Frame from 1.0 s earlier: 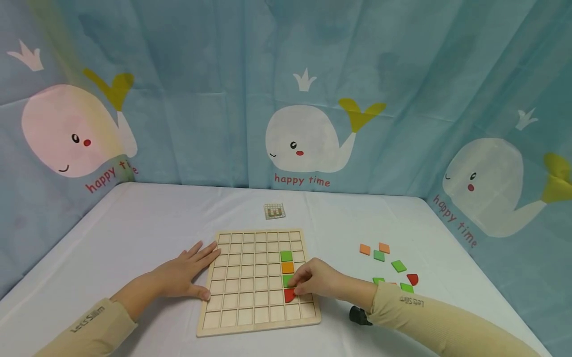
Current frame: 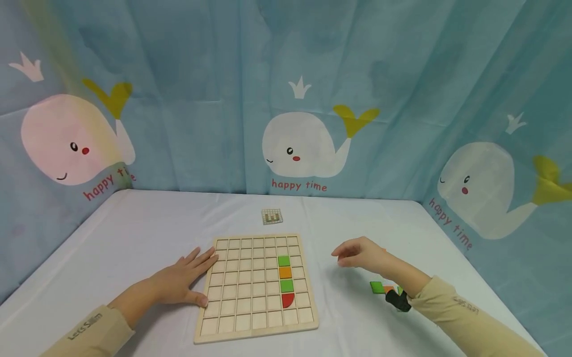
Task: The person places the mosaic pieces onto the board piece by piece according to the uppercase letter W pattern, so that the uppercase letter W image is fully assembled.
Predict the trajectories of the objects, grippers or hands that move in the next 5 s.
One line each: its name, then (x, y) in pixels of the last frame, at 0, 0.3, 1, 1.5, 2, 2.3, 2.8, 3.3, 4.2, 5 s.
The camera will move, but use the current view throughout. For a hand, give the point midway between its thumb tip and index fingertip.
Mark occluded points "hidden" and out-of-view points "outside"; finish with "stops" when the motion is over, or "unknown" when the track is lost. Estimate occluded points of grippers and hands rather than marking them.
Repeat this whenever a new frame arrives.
teal green square tile: (376, 259) (376, 259) (376, 259) (376, 259) (376, 259) (376, 259) (375, 258) (375, 257) (377, 240) (355, 241)
right hand: (330, 262) (340, 255) (359, 255) (369, 258) (371, 262) (371, 263) (370, 263) (370, 261) (372, 243) (350, 241)

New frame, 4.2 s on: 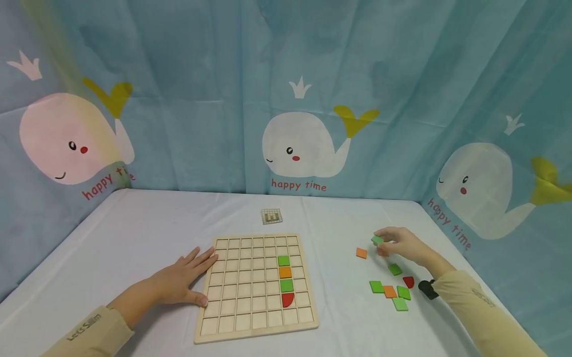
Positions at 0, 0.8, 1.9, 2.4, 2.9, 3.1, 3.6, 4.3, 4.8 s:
teal green square tile: (377, 240) (355, 241) (323, 258) (312, 264) (301, 276) (298, 280) (288, 288) (276, 298) (274, 301)
right hand: (372, 243) (350, 241) (316, 257) (306, 263) (295, 277) (291, 281) (280, 289) (269, 299) (268, 303)

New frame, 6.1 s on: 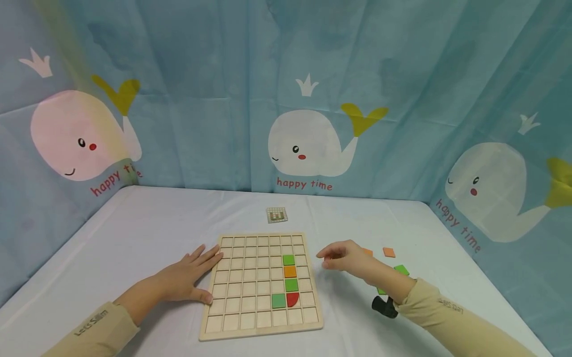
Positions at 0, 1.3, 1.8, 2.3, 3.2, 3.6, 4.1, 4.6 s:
orange square tile: (368, 252) (368, 252) (368, 254) (367, 254) (368, 252) (369, 248) (366, 241) (348, 238)
right hand: (314, 264) (354, 248) (360, 257) (363, 260) (364, 259) (363, 254) (360, 242) (345, 237)

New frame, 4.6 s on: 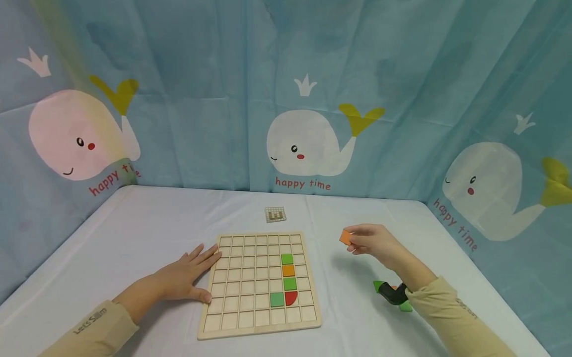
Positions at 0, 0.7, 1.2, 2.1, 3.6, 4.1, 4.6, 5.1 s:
orange square tile: (346, 237) (326, 246) (307, 259) (272, 286) (263, 298) stops
right hand: (343, 236) (323, 246) (302, 259) (267, 285) (262, 294) (277, 280) (310, 257) (339, 247)

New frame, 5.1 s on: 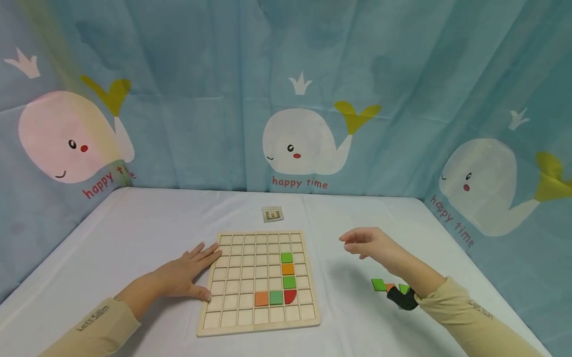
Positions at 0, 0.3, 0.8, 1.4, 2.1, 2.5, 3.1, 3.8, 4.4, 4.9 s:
lime green square tile: (397, 267) (397, 267) (397, 267) (397, 267) (398, 266) (398, 267) (395, 263) (396, 256) (392, 243) (380, 241)
right hand: (337, 246) (353, 239) (377, 244) (394, 252) (393, 265) (393, 267) (392, 267) (395, 261) (391, 246) (377, 239)

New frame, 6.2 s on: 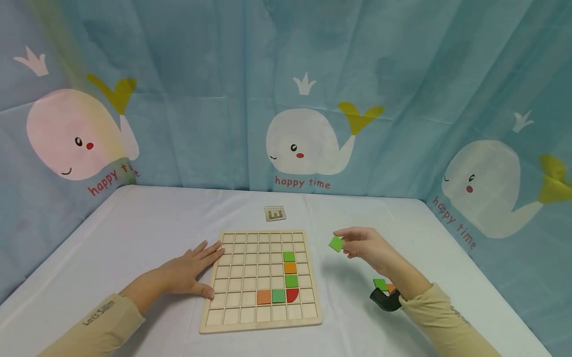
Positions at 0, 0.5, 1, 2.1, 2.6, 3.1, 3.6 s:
lime green square tile: (336, 244) (320, 248) (308, 256) (280, 274) (265, 280) stops
right hand: (334, 243) (317, 246) (304, 252) (275, 273) (261, 279) stops

